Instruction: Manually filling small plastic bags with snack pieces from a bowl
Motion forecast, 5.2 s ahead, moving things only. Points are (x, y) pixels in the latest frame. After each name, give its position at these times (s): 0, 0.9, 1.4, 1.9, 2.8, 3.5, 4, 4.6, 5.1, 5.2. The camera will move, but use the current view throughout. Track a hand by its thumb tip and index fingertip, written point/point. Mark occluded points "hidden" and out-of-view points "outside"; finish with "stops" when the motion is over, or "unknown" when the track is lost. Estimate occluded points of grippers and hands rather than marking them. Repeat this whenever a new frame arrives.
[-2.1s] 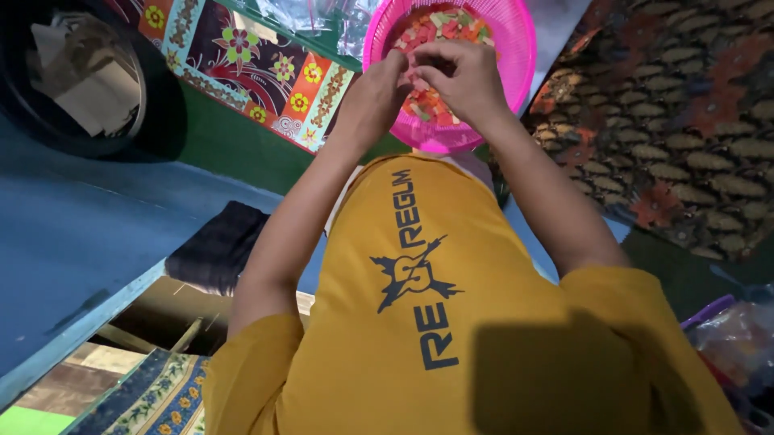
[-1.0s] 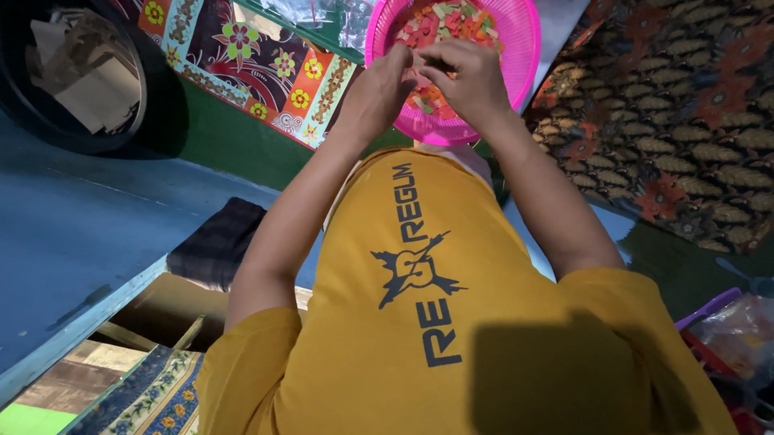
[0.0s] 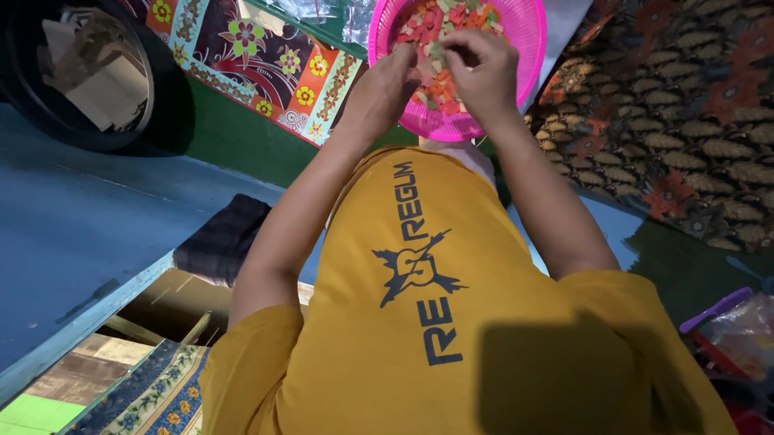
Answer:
small clear plastic zip bag: (422, 68) (394, 101) (372, 120) hidden hidden hidden hidden hidden hidden hidden
small clear plastic zip bag: hidden hidden hidden hidden hidden outside (412, 82) (362, 118) (415, 108) (427, 118)
left hand: (418, 79)/(410, 63) (392, 108)/(391, 98) (368, 128)/(361, 116) (325, 171)/(318, 155) (394, 8)/outside outside (404, 87)/(411, 67) (347, 129)/(340, 116) (407, 133)/(391, 98) (433, 131)/(424, 103)
right hand: (446, 47)/(441, 42) (398, 110)/(399, 101) (380, 117)/(380, 113) outside (473, 113)/(467, 106) (504, 79)/(498, 70) (415, 90)/(426, 37) (370, 102)/(375, 95) (419, 102)/(420, 89) (438, 119)/(435, 110)

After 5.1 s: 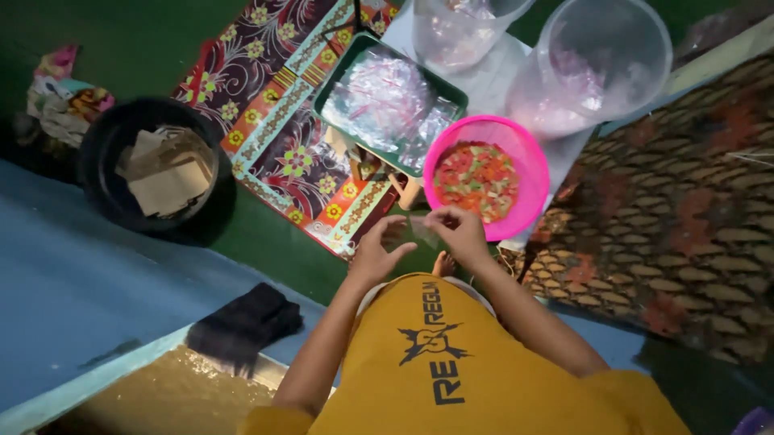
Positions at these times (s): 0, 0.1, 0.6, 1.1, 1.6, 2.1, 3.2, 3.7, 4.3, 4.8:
small clear plastic zip bag: (422, 230) (431, 238) (453, 262) (431, 258) (418, 233) (412, 224) (403, 237) (401, 222) stops
left hand: (414, 248)/(404, 220) (435, 248)/(429, 227) (449, 260)/(449, 257) (421, 260)/(421, 255) (413, 250)/(412, 244) (421, 243)/(419, 237) (394, 255)/(397, 249) (393, 235)/(399, 233) (391, 234)/(393, 231) (386, 238)/(392, 236)
right hand: (426, 226)/(427, 217) (439, 240)/(438, 233) (460, 260)/(463, 257) (438, 252)/(437, 237) (413, 252)/(417, 243) (425, 238)/(423, 233) (409, 243)/(417, 244) (470, 201)/(476, 189) (490, 215)/(490, 199) (470, 200)/(475, 197)

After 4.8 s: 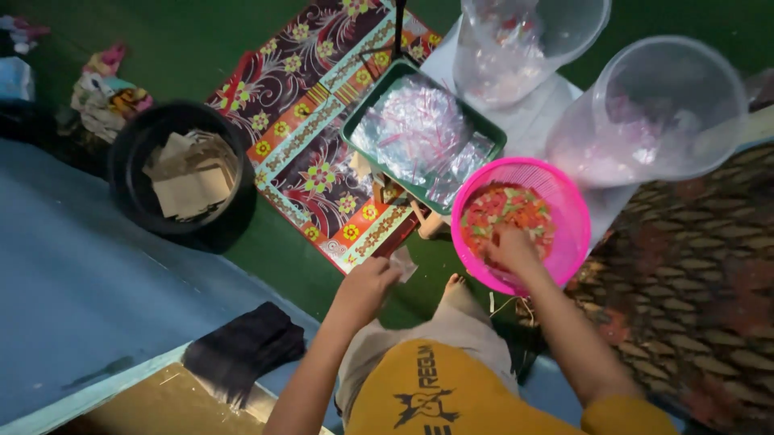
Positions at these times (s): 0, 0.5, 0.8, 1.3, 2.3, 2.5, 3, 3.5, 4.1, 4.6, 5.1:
small clear plastic zip bag: (403, 263) (403, 271) (397, 265) (395, 267) (387, 267) (385, 268) (390, 280) (389, 281) (393, 281) (394, 283) (398, 285)
pinch of colorful snack pieces: hidden hidden (517, 240) (531, 240) (497, 240) (504, 244) (506, 246) (514, 250) (504, 250) (519, 248) (499, 250)
left hand: (389, 281)/(397, 279) (382, 294)/(395, 284) (382, 288)/(390, 281) (385, 286)/(391, 277) (374, 291)/(381, 284) (372, 287)/(378, 283) (384, 294)/(385, 292) (391, 295)/(383, 295) (391, 296)/(388, 294) (395, 294)/(390, 294) (402, 293)/(393, 289)
right hand: (489, 245)/(496, 242) (491, 245)/(492, 235) (520, 239)/(518, 234) (540, 250)/(535, 231) (493, 248)/(493, 239) (506, 255)/(506, 241) (513, 250)/(506, 240) (510, 254)/(509, 255) (512, 252)/(507, 233) (521, 253)/(524, 232) (499, 258)/(499, 240)

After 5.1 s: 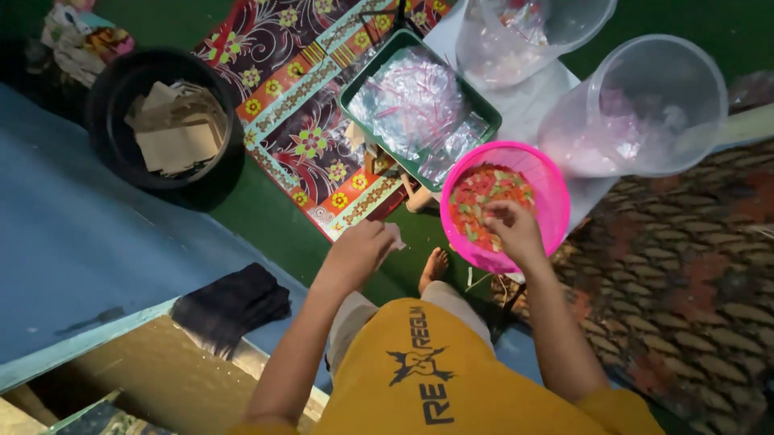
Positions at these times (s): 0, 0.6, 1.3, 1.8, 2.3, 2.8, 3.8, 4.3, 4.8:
small clear plastic zip bag: (393, 237) (397, 230) (394, 236) (397, 235) (389, 228) (393, 230) (387, 218) (385, 207) (405, 188)
pinch of colorful snack pieces: (486, 215) (490, 208) (494, 208) (485, 207) (439, 214) (420, 243) (424, 230) (416, 232) (451, 190)
left hand: (396, 244)/(388, 240) (396, 238)/(390, 236) (395, 243)/(388, 242) (398, 243)/(391, 240) (386, 235)/(383, 232) (391, 236)/(387, 237) (383, 229)/(378, 228) (385, 217)/(379, 214) (387, 201)/(390, 192)
right hand: (486, 222)/(487, 206) (486, 217)/(488, 201) (493, 217)/(493, 202) (487, 217)/(482, 201) (440, 224)/(433, 212) (425, 244)/(415, 239) (427, 237)/(421, 221) (418, 236)/(414, 225) (449, 200)/(450, 186)

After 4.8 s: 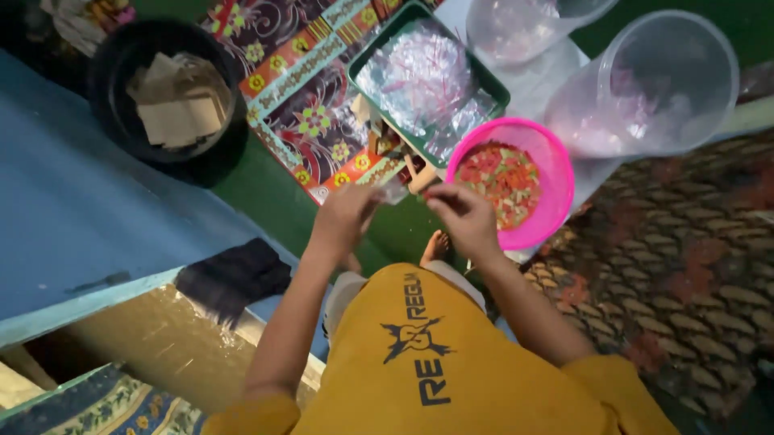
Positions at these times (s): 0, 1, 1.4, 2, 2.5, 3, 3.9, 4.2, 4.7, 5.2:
small clear plastic zip bag: (392, 192) (448, 194) (442, 218) (423, 234) hidden hidden hidden hidden hidden hidden
small clear plastic zip bag: hidden hidden hidden hidden hidden hidden hidden (433, 75) (397, 215) (422, 226)
pinch of colorful snack pieces: (429, 197) (456, 192) hidden hidden hidden hidden hidden hidden hidden hidden
left hand: (375, 202)/(379, 195) (436, 199)/(440, 187) (438, 221)/(439, 220) (417, 233)/(420, 231) (393, 245)/(397, 225) (372, 250)/(373, 237) (313, 344)/(308, 340) (290, 339)/(294, 342) (387, 233)/(382, 198) (418, 243)/(419, 209)
right hand: (427, 204)/(429, 194) (450, 200)/(460, 182) (446, 223)/(447, 218) (431, 234)/(430, 233) (725, 234)/(716, 205) (494, 150)/(501, 127) (424, 80)/(417, 71) (426, 75)/(434, 73) (408, 225)/(414, 216) (437, 233)/(442, 223)

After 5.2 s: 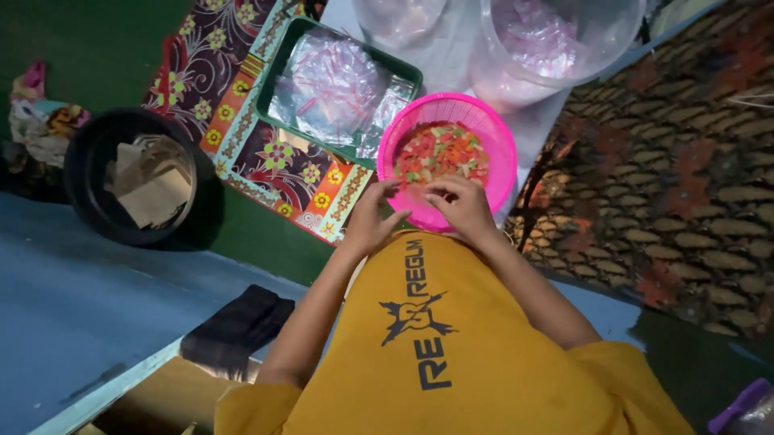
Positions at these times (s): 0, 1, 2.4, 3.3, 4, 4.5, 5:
small clear plastic zip bag: (410, 197) (439, 204) (290, 254) (271, 239) (308, 233) (335, 227) (353, 213)
left hand: (412, 214)/(400, 181) (443, 213)/(440, 213) (292, 274)/(296, 270) (269, 250)/(268, 244) (305, 243)/(307, 242) (322, 239)/(326, 238) (341, 230)/(343, 226)
right hand: (426, 198)/(427, 187) (439, 209)/(446, 199) (300, 262)/(300, 252) (284, 248)/(279, 239) (315, 239)/(317, 236) (378, 240)/(373, 228) (395, 255)/(380, 232)

